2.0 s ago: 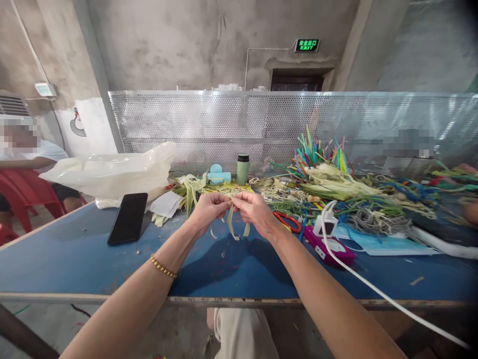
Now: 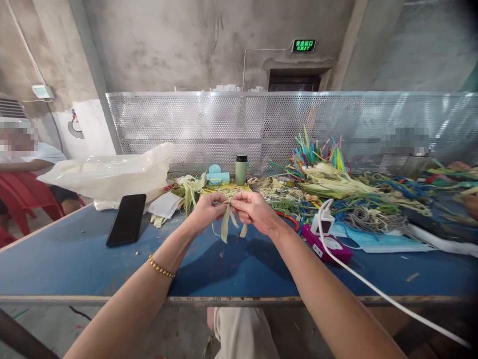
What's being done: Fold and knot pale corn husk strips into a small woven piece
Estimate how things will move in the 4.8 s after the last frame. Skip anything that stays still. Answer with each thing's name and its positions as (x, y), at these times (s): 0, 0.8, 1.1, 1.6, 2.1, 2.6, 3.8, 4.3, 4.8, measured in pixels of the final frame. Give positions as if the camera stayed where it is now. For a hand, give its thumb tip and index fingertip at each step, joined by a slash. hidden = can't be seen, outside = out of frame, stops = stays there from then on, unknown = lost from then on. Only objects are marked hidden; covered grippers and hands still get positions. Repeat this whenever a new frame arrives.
left hand: (233, 206)/(230, 208) (236, 199)/(229, 203) (230, 197)/(224, 199) (231, 199)/(227, 202) (230, 197)/(227, 202) (233, 199)/(230, 201) (232, 198)/(231, 200) (237, 200)/(237, 203) (239, 207)/(235, 209)
right hand: (229, 201)/(235, 203) (231, 200)/(232, 202) (235, 193)/(236, 198) (233, 203)/(233, 205) (230, 203)/(233, 208) (231, 198)/(232, 200) (231, 196)/(231, 196) (232, 195)/(237, 200) (231, 199)/(237, 204)

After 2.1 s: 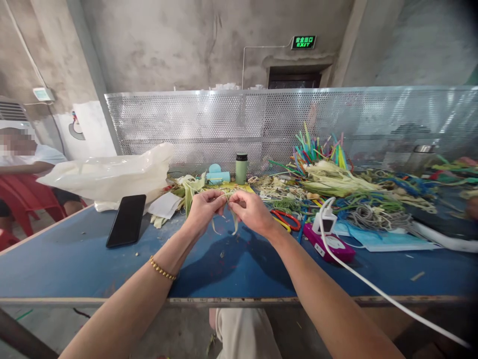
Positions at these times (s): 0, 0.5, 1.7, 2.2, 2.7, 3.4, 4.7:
left hand: (230, 197)/(227, 202) (233, 199)/(230, 200) (232, 197)/(232, 200) (237, 200)/(237, 203) (239, 207)/(235, 209) (235, 206)/(233, 204) (232, 203)/(229, 205)
right hand: (230, 202)/(233, 207) (231, 197)/(232, 200) (231, 195)/(231, 195) (232, 195)/(237, 199) (231, 199)/(237, 203) (234, 195)/(236, 200) (231, 202)/(233, 205)

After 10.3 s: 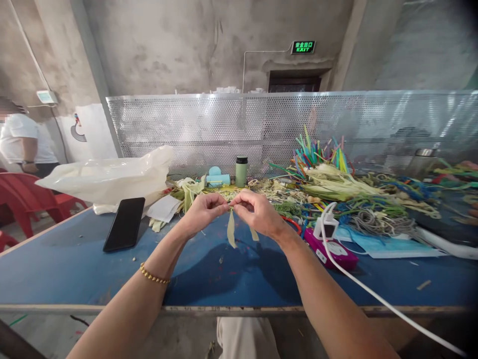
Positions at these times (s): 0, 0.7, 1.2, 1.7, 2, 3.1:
left hand: (232, 207)/(227, 213) (232, 209)/(230, 214) (225, 204)/(221, 210) (229, 197)/(227, 206) (232, 205)/(232, 211) (239, 215)/(241, 211)
right hand: (236, 207)/(232, 210) (236, 214)/(234, 210) (232, 209)/(231, 209) (235, 199)/(239, 202) (232, 204)/(232, 206) (234, 195)/(236, 206)

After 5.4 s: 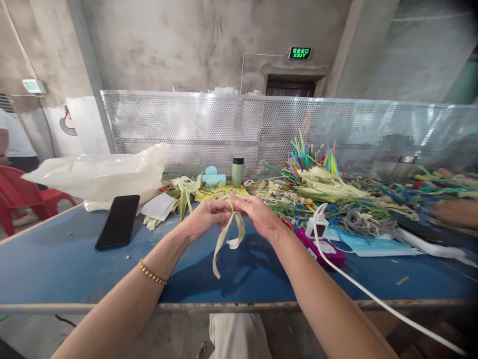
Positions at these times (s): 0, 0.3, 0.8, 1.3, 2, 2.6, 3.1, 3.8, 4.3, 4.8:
pale corn husk strips: (234, 212) (235, 219) (233, 210) (229, 212) (224, 206) (222, 209) (213, 211) stops
left hand: (237, 217)/(236, 220) (239, 224)/(240, 229) (236, 210)/(235, 218) (236, 215)/(230, 220) (227, 205)/(225, 205) (228, 203)/(226, 203) (222, 199)/(218, 195) (223, 204)/(218, 199) (223, 201)/(217, 199) (221, 199)/(217, 198)
right hand: (234, 194)/(233, 210) (224, 203)/(222, 207) (236, 191)/(238, 192) (234, 193)/(236, 196) (229, 204)/(227, 203) (234, 207)/(225, 208) (223, 211)/(213, 213) (226, 216)/(222, 221) (221, 210)/(223, 214) (223, 212)/(214, 214)

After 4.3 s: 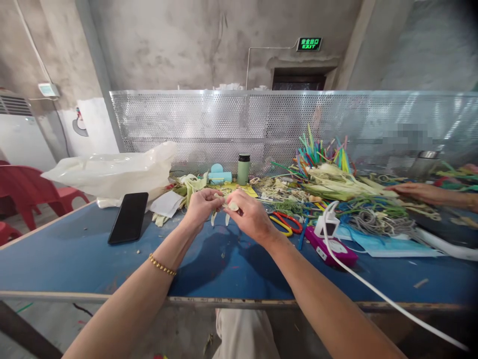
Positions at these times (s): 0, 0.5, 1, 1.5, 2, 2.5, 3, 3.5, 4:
pale corn husk strips: (225, 207) (222, 210) (223, 204) (221, 206) (222, 208) (229, 206) (233, 206) (235, 207) (232, 204)
left hand: (229, 199)/(224, 197) (228, 197)/(223, 196) (227, 194)/(222, 195) (227, 197)/(221, 197) (225, 196)/(222, 197) (231, 203)/(228, 201) (237, 207)/(238, 203) (238, 207)/(237, 202) (234, 205)/(233, 198)
right hand: (228, 208)/(230, 212) (229, 210)/(220, 212) (228, 206)/(228, 202) (226, 211)/(225, 214) (228, 208)/(222, 209) (229, 201)/(234, 207) (234, 199)/(242, 205) (234, 199)/(242, 205) (235, 204)/(232, 204)

